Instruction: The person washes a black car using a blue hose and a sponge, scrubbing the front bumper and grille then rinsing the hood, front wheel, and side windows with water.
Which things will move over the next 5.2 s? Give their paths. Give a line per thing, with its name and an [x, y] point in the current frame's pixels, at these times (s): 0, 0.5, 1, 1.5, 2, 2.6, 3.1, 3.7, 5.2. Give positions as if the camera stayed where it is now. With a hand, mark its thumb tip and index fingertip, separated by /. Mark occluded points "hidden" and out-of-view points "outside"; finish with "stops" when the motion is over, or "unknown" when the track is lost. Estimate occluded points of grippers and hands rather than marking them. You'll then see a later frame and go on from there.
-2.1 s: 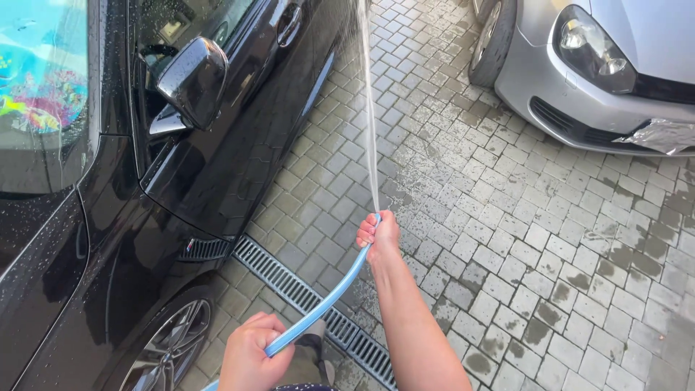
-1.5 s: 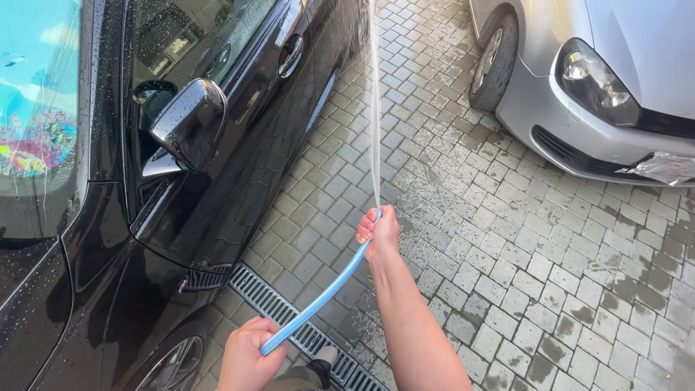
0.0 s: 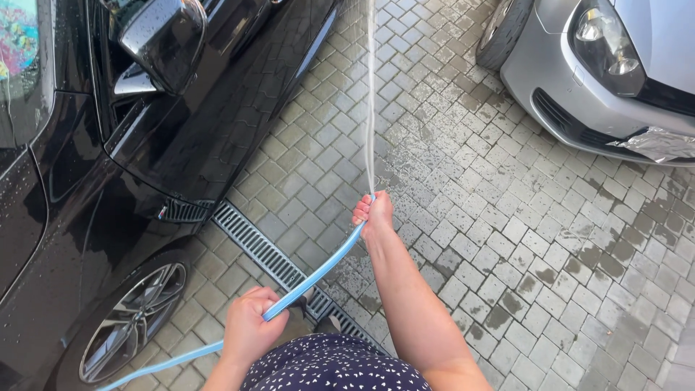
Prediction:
light blue garden hose: [304, 288] [304, 321] [286, 329] [250, 364] [198, 381] [166, 388] outside outside outside
left hand: [280, 313]/[268, 328] [286, 350]/[275, 371] [256, 349]/[249, 363] [210, 372]/outside [133, 387]/outside outside outside outside outside
right hand: [373, 196]/[371, 202] [366, 193]/[353, 211] [385, 196]/[378, 212] [334, 205]/[325, 225] [252, 223]/[270, 238] [214, 234]/[237, 249] [221, 272]/[245, 282] [143, 358]/[176, 350] outside

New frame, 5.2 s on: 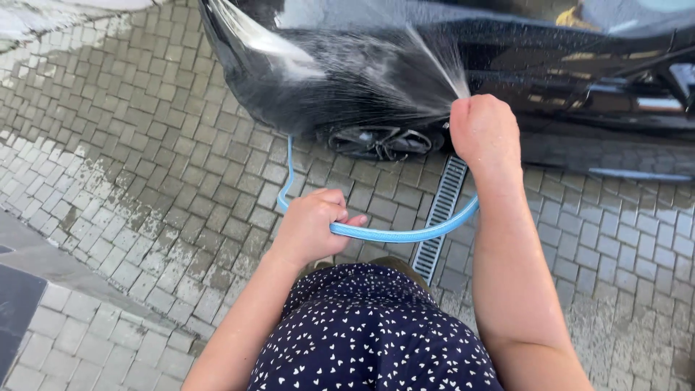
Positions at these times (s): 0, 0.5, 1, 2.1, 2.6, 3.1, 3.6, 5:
light blue garden hose: [380, 236] [421, 165] [519, 77] [529, 38] [505, 36] [440, 159] [432, 254] outside
left hand: [365, 219]/[335, 231] [402, 151]/[374, 166] [502, 60]/[478, 70] [484, 27]/[464, 39] [456, 43]/[430, 58] [434, 143]/[388, 140] [438, 262]/[383, 252] outside
right hand: [464, 111]/[462, 128] [547, 40]/[534, 68] outside/[608, 19] outside outside [528, 62]/[522, 86] [518, 164]/[509, 181] [630, 360]/[607, 372]

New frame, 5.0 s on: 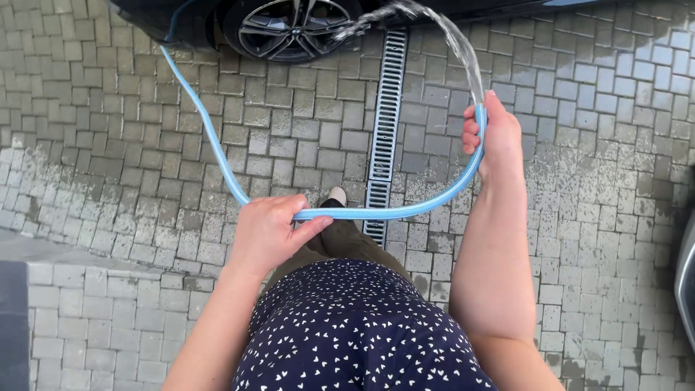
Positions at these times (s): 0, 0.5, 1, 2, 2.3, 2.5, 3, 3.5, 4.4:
light blue garden hose: [342, 214] [373, 198] [411, 164] [454, 109] [477, 41] outside outside outside outside
left hand: [334, 221]/[298, 225] [378, 202]/[335, 205] [436, 156]/[394, 162] [472, 99]/[429, 98] [481, 27]/[446, 13] outside outside outside outside
right hand: [489, 95]/[471, 116] [507, 132]/[499, 145] [522, 138]/[515, 145] [566, 95]/[561, 101] [598, 28]/[588, 37] outside outside outside outside

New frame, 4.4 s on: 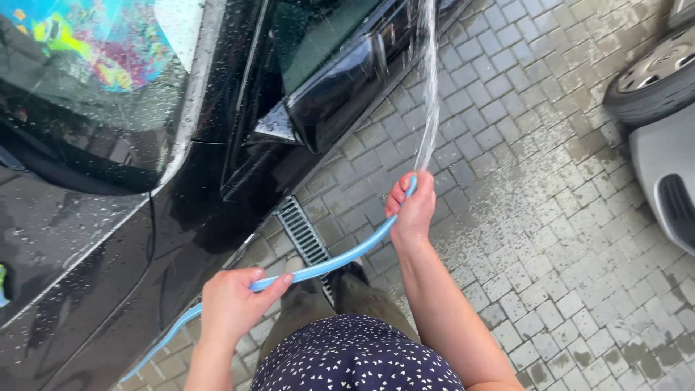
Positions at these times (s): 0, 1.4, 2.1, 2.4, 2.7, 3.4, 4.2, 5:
light blue garden hose: [320, 269] [341, 284] [403, 287] [406, 287] [399, 295] [296, 318] [162, 344] [182, 329]
left hand: [289, 275]/[248, 299] [311, 284]/[276, 298] [335, 282]/[315, 310] [333, 286]/[315, 317] [314, 299]/[299, 331] [208, 330]/[195, 377] [77, 365]/outside [101, 350]/outside
right hand: [414, 178]/[407, 189] [432, 212]/[421, 223] [495, 223]/[487, 233] [501, 216]/[495, 227] [500, 220]/[496, 231] [398, 206]/[393, 222] [212, 196]/[209, 218] [255, 185]/[253, 201]

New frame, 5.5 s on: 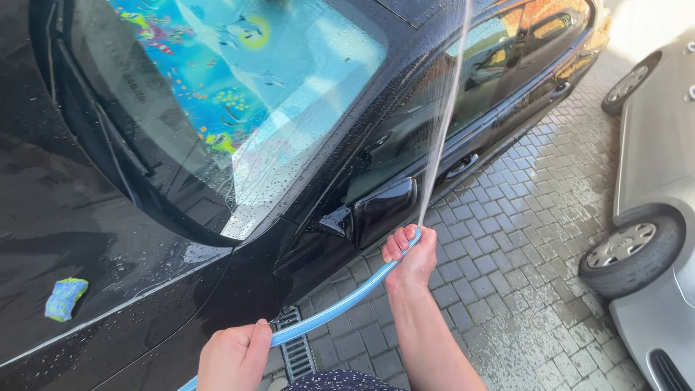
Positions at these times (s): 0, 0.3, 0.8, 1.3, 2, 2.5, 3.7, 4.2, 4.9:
light blue garden hose: [342, 306] [353, 303] [354, 307] [365, 318] [367, 328] [367, 346] outside outside outside
left hand: [266, 319]/[260, 362] [273, 315]/[267, 357] [269, 310]/[260, 351] [286, 312]/[271, 348] [285, 320]/[268, 355] [289, 333]/[269, 369] outside outside outside
right hand: [412, 236]/[412, 240] [427, 245]/[426, 249] [435, 260]/[434, 264] [453, 276]/[451, 281] [454, 292]/[452, 296] [461, 311]/[459, 315] outside outside outside

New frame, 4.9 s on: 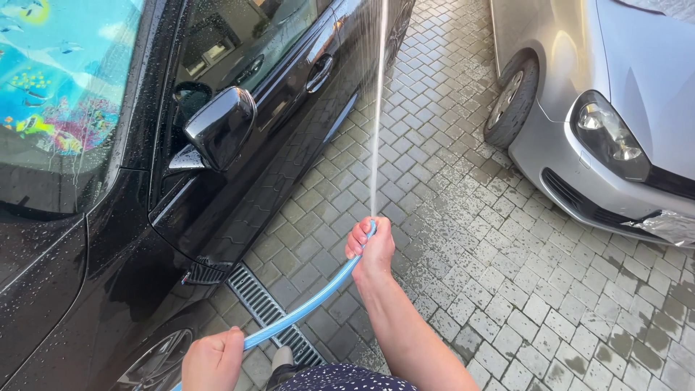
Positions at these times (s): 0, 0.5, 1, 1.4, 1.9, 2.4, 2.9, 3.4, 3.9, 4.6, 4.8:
light blue garden hose: [309, 306] [292, 311] [279, 321] [267, 336] [195, 314] [65, 264] [15, 267] [42, 248] [60, 211] [83, 142] [109, 143]
left hand: [234, 330]/[224, 363] [212, 340]/[203, 379] [199, 352]/outside [186, 374]/outside [118, 353]/outside outside outside outside [5, 239]/outside outside/[5, 199] [26, 153]/[30, 202]
right hand: [369, 228]/[369, 232] [346, 226]/[346, 231] [331, 227]/[332, 232] [313, 232]/[315, 238] [240, 210]/[240, 215] [121, 163]/[119, 168] [62, 163]/[60, 167] [88, 153]/[85, 156] [123, 120]/[119, 129] [170, 54]/[162, 63] [192, 63]/[184, 71]

